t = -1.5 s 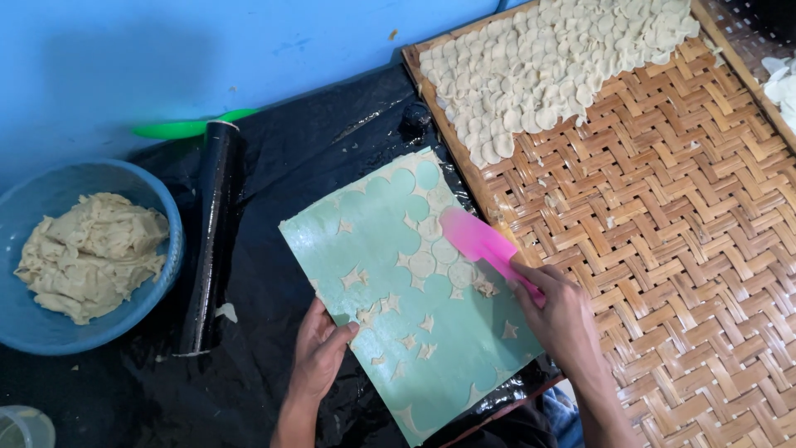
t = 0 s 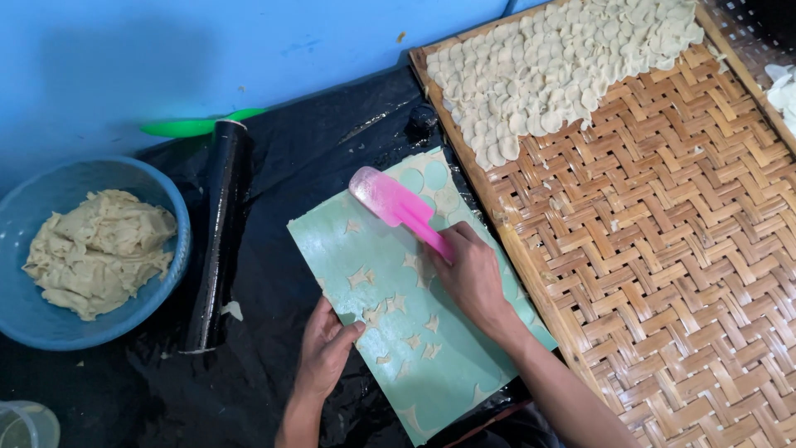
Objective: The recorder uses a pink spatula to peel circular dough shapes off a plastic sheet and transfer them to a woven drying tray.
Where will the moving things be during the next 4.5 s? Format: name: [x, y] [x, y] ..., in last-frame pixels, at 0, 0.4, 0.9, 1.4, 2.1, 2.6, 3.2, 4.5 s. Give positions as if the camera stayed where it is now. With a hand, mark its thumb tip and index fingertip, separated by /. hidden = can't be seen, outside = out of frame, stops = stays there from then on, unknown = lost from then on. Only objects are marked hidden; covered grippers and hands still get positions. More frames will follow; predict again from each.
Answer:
pink spatula: [398, 208] [442, 165] [523, 136] [374, 233] [364, 229] [488, 163] [518, 100] [489, 175]
small round dough piece: hidden [447, 216] [502, 191] [405, 278] [390, 272] [501, 204] [532, 140] hidden
left hand: [360, 325]/[355, 279] [360, 323]/[354, 279] [360, 323]/[355, 279] [359, 323]/[355, 278] [378, 311]/[348, 279] [380, 314]/[351, 279] [373, 309]/[348, 275] [339, 303]/[342, 276]
right hand: [428, 250]/[436, 243] [448, 216]/[452, 213] [517, 191]/[515, 186] [408, 287]/[407, 284] [388, 278]/[391, 276] [510, 210]/[516, 199] [532, 139]/[541, 133] [524, 217]/[523, 206]

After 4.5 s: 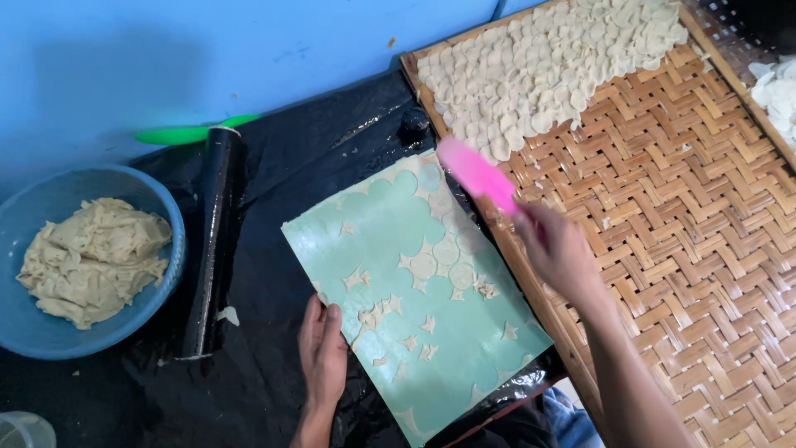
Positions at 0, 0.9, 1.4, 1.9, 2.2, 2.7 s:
pink spatula: [483, 178] [457, 235] [482, 268] [480, 270] [476, 270] [465, 280]
right hand: [519, 219]/[517, 208] [497, 275]/[494, 254] [517, 305]/[517, 283] [515, 308]/[516, 286] [513, 308]/[510, 285] [500, 313]/[496, 296]

